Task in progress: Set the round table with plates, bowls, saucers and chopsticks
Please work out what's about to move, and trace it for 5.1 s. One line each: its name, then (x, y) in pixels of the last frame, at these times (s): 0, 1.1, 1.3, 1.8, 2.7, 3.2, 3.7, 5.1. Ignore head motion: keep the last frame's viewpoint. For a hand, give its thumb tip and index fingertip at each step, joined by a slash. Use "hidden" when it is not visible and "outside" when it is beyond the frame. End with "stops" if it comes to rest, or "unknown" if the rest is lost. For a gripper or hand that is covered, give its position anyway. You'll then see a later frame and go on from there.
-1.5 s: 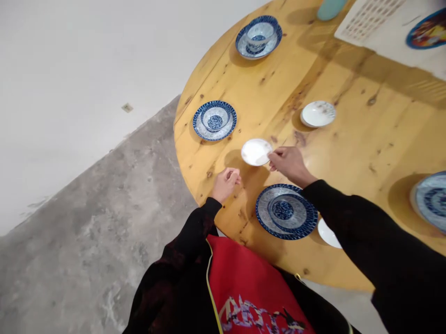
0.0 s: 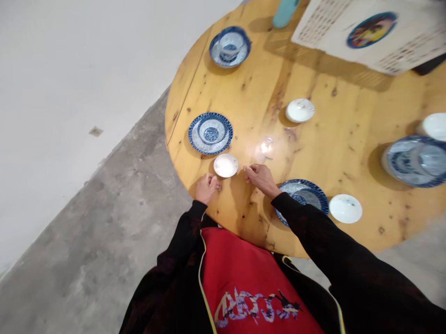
small white saucer: (300, 110) (296, 111) (289, 121) (239, 194) (152, 160) (170, 106) (205, 76) (214, 75)
left hand: (216, 177)/(215, 182) (209, 197)/(206, 201) (214, 200)/(211, 203) (207, 206)/(210, 209) (151, 166)/(148, 176) (163, 114)/(159, 121) (199, 85)/(195, 89) (208, 82)/(205, 87)
right hand: (243, 168)/(245, 175) (297, 121)/(299, 121) (293, 131)/(294, 132) (247, 193)/(252, 201) (165, 164)/(168, 172) (170, 128)/(171, 136) (181, 123)/(182, 135) (179, 112)/(181, 127)

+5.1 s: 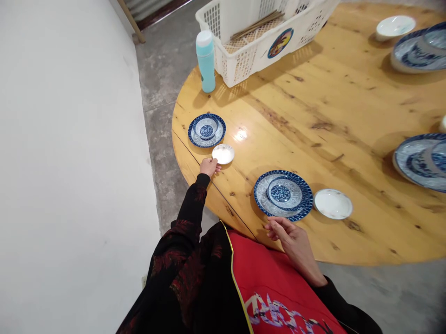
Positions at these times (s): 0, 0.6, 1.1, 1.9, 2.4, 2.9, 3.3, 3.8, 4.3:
left hand: (216, 159)/(219, 165) (216, 158)/(218, 164) (216, 158)/(219, 164) (217, 175)/(218, 180) (235, 199)/(233, 195) (435, 319)/(427, 325) outside outside outside
right hand: (268, 219)/(267, 221) (268, 220)/(267, 222) (266, 219)/(265, 220) (282, 242)/(278, 246) (324, 261)/(310, 258) outside outside unknown

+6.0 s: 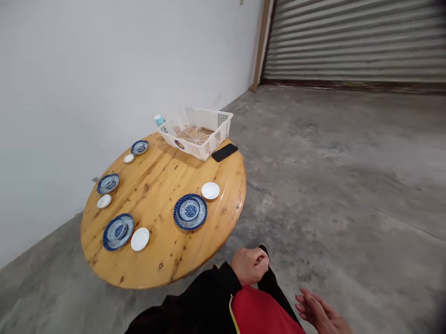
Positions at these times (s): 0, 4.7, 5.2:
bundle of wooden chopsticks: (206, 131) (208, 168) (189, 182)
left hand: (264, 259)/(268, 265) (206, 154)/(198, 153) (175, 165)/(177, 169)

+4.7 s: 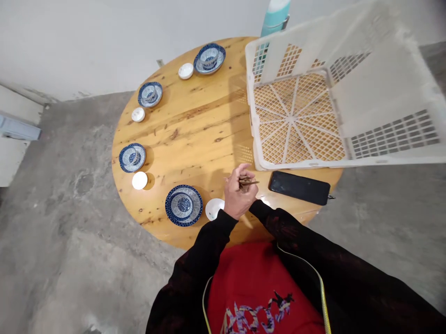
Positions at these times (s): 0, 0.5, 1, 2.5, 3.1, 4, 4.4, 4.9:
bundle of wooden chopsticks: (247, 182) (209, 176) (205, 152) (208, 130) stops
left hand: (257, 181)/(249, 166) (201, 157)/(202, 159) (191, 162)/(185, 158) (179, 229)/(181, 224) (176, 231)/(179, 227) (174, 235)/(178, 230) stops

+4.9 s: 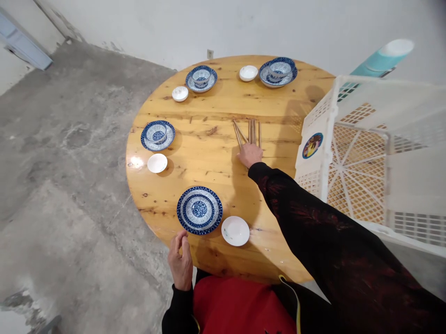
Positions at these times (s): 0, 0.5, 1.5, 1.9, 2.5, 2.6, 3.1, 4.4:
pair of wooden chopsticks: hidden hidden (283, 179) (242, 218) (238, 225) (236, 226) (234, 223) (228, 230)
left hand: (183, 237)/(186, 233) (185, 236)/(188, 231) (224, 232)/(227, 227) (234, 252)/(232, 263) (230, 259)/(228, 268) (230, 256)/(228, 265) (230, 251)/(228, 259) (185, 174)/(185, 179)
right hand: (242, 153)/(244, 150) (238, 157)/(240, 155) (254, 200)/(256, 204) (231, 242)/(233, 242) (241, 203)/(251, 211) (239, 202)/(249, 208) (237, 199)/(246, 204) (260, 198)/(261, 203)

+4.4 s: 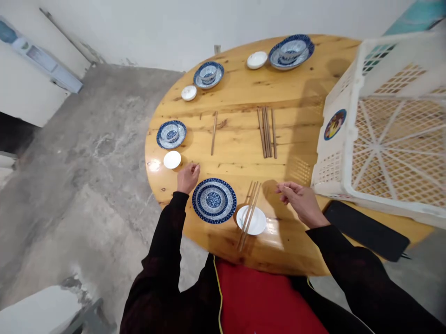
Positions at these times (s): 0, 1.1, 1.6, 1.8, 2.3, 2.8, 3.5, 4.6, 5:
pair of wooden chopsticks: hidden hidden (253, 127) (251, 129) (245, 135) (255, 186) (252, 232) (254, 252) (204, 227)
right hand: (275, 185)/(278, 190) (262, 145)/(262, 144) unknown

